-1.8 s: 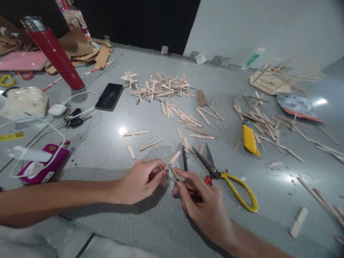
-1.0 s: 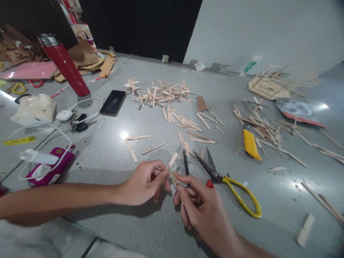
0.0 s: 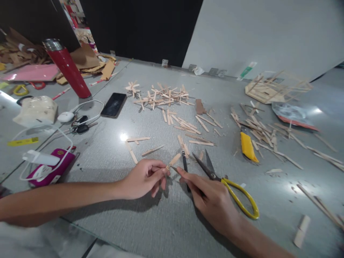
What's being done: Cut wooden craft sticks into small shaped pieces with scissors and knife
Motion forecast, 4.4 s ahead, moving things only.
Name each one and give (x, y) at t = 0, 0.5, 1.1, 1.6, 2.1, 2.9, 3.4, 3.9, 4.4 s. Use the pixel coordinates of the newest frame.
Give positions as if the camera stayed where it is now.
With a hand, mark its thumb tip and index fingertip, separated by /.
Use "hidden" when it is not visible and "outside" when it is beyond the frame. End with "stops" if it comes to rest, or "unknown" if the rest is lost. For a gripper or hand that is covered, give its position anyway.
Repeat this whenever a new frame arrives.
notched wooden craft stick: (173, 162) (172, 163) (172, 163) (174, 164) (174, 164) (176, 177) (177, 177) (176, 182) (176, 176)
slim yellow and black utility knife: (180, 174) (176, 178) (178, 177) (177, 174) (192, 171) (202, 177) (202, 178) (200, 181) (205, 177)
left hand: (172, 169)/(168, 181) (170, 170)/(168, 181) (172, 169)/(165, 184) (172, 170)/(165, 184) (170, 170)/(172, 170) (170, 177)/(173, 181) (163, 178)/(171, 179) (164, 179)/(167, 182) (163, 174)/(163, 182)
right hand: (190, 180)/(173, 172) (179, 182)/(170, 175) (183, 183)/(168, 169) (192, 183)/(173, 171) (191, 173)/(186, 160) (184, 174)/(186, 181) (183, 175)/(185, 184) (181, 178)/(183, 188) (185, 172)/(189, 180)

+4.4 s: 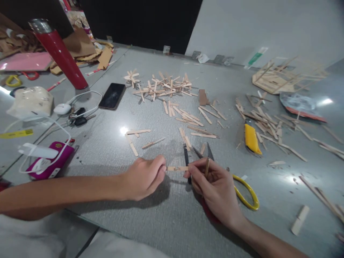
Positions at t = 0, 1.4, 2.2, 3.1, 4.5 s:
notched wooden craft stick: (177, 168) (178, 160) (173, 164) (173, 169) (174, 154)
slim yellow and black utility knife: (207, 169) (180, 172) (177, 175) (183, 177) (180, 168)
left hand: (164, 167)/(164, 174) (166, 171)/(165, 177) (165, 165)/(159, 173) (170, 159)/(170, 162) (167, 161)/(169, 161)
right hand: (187, 165)/(190, 172) (191, 190)/(179, 171) (180, 178)/(170, 169) (180, 177)/(169, 171) (181, 170)/(173, 160)

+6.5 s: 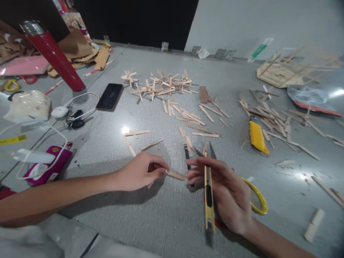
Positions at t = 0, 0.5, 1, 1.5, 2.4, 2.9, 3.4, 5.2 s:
notched wooden craft stick: (174, 175) (171, 178) stops
slim yellow and black utility knife: (209, 193) (218, 204) (213, 205) (212, 205) (213, 204) (211, 203) hidden (209, 210)
right hand: (208, 174)/(198, 163) (180, 180)/(182, 194) (179, 181)/(179, 193) stops

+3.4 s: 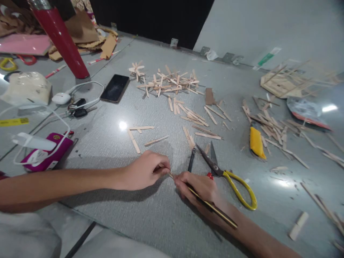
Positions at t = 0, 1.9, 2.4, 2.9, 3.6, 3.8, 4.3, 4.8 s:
slim yellow and black utility knife: hidden (209, 206) (213, 208) (212, 206) (211, 201) (211, 201) (208, 206) (205, 213)
black pen: (191, 161) (188, 160) (186, 160) (186, 160) (186, 160) (186, 160) (183, 159) (182, 160)

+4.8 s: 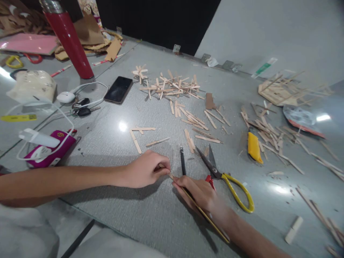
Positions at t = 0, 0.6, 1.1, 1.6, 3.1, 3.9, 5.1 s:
notched wooden craft stick: (171, 176) (180, 169) (180, 173) (183, 180) (177, 187) (178, 185) (173, 175)
slim yellow and black utility knife: (204, 214) (209, 207) (217, 215) (218, 214) (211, 217) (218, 213) (214, 194)
black pen: (183, 161) (189, 155) (187, 157) (187, 157) (187, 157) (187, 157) (184, 154)
left hand: (169, 171)/(166, 177) (172, 166)/(176, 169) (175, 172)/(178, 174) (177, 176)/(179, 184) (169, 191)/(172, 190) (174, 173)/(169, 183) (169, 171)/(165, 179)
right hand: (177, 186)/(175, 191) (192, 174)/(185, 171) (193, 177)/(188, 179) (197, 181)/(189, 183) (192, 188)/(181, 194) (200, 185)/(190, 186) (184, 170)/(182, 181)

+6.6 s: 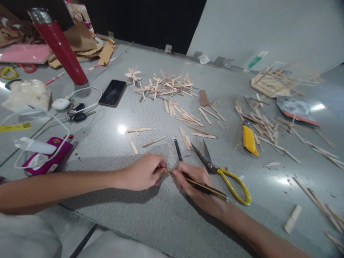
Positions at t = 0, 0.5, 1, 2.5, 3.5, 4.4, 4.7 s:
notched wooden craft stick: (169, 173) (169, 172) (169, 171) (175, 148) (172, 145) (169, 163) (171, 162)
slim yellow and black utility knife: (201, 186) (207, 188) (203, 191) (200, 167) (194, 157) (182, 172) (181, 170)
left hand: (166, 170)/(161, 177) (166, 169)/(161, 176) (166, 169)/(162, 176) (164, 156)/(166, 160) (164, 150)/(164, 158) (164, 156)/(157, 165) (168, 159)/(163, 163)
right hand: (173, 172)/(182, 186) (178, 167)/(178, 181) (175, 171)/(181, 184) (202, 164)/(204, 137) (195, 163)/(190, 160) (203, 185)/(181, 173) (199, 184)/(182, 169)

